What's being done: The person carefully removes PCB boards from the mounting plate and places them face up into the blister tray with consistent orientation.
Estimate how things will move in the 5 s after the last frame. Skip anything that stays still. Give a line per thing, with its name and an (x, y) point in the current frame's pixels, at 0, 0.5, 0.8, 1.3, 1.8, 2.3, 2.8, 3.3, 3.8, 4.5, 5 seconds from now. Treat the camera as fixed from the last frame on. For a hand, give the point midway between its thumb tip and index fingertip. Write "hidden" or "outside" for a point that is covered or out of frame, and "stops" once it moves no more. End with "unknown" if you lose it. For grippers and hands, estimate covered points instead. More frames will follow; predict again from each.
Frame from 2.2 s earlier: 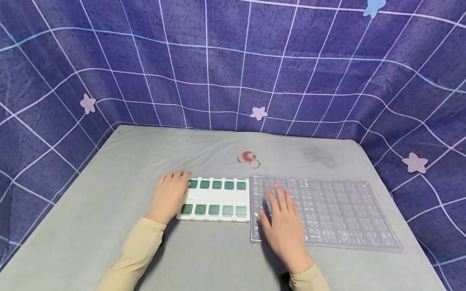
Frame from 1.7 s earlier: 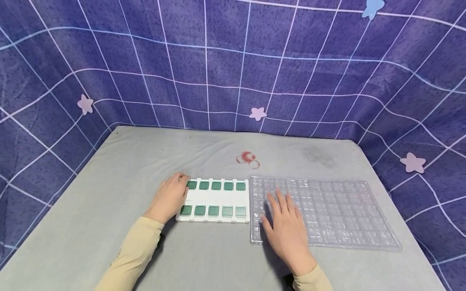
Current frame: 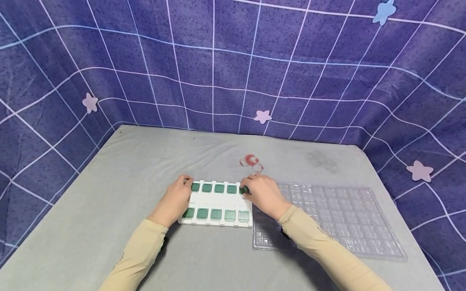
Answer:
small green square PCB: (243, 190) (244, 190) (245, 190) (246, 189) (250, 190) (261, 188) stops
right hand: (238, 192) (239, 192) (238, 192) (238, 192) (242, 193) (254, 190) stops

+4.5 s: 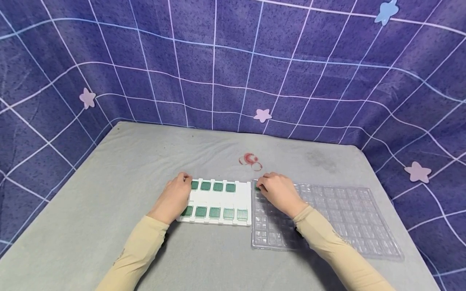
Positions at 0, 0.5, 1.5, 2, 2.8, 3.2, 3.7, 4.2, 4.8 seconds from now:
right hand: (254, 187) (254, 187) (244, 207) (242, 215) (238, 218) (239, 218) stops

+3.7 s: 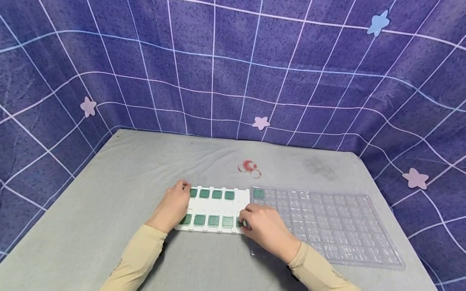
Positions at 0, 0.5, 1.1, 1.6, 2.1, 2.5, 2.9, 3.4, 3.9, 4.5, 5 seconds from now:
small green square PCB: (241, 222) (241, 222) (242, 221) (244, 221) (249, 217) (264, 204) (271, 196) stops
right hand: (238, 225) (239, 224) (240, 223) (241, 223) (245, 219) (259, 206) (267, 199) (265, 197) stops

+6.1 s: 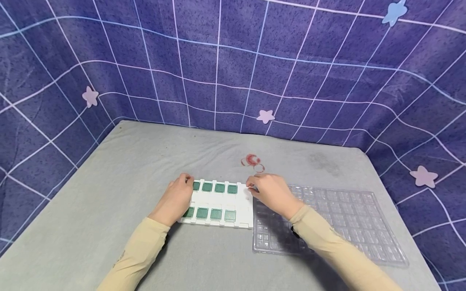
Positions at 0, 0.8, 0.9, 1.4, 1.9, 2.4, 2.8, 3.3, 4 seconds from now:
right hand: (244, 189) (227, 192) (227, 192) (226, 192) (226, 192) (226, 192) (226, 193) (226, 193) (231, 194)

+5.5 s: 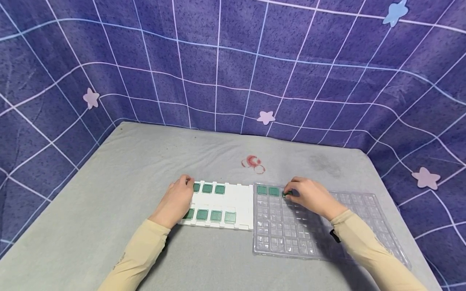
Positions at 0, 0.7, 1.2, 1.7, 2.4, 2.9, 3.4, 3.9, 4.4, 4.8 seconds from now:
right hand: (280, 196) (279, 194) (279, 194) (278, 191) (267, 195) (234, 210) (223, 221) stops

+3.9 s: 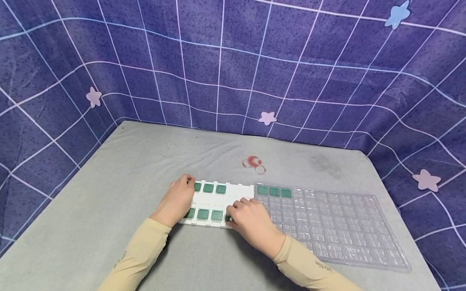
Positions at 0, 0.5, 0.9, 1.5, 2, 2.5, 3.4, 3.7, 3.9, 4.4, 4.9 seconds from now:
small green square PCB: (229, 217) (230, 217) (231, 217) (237, 216) (255, 206) (263, 203) stops
right hand: (226, 220) (227, 220) (227, 220) (234, 217) (250, 207) (255, 205) (256, 204) (255, 204) (255, 204) (258, 202) (260, 199)

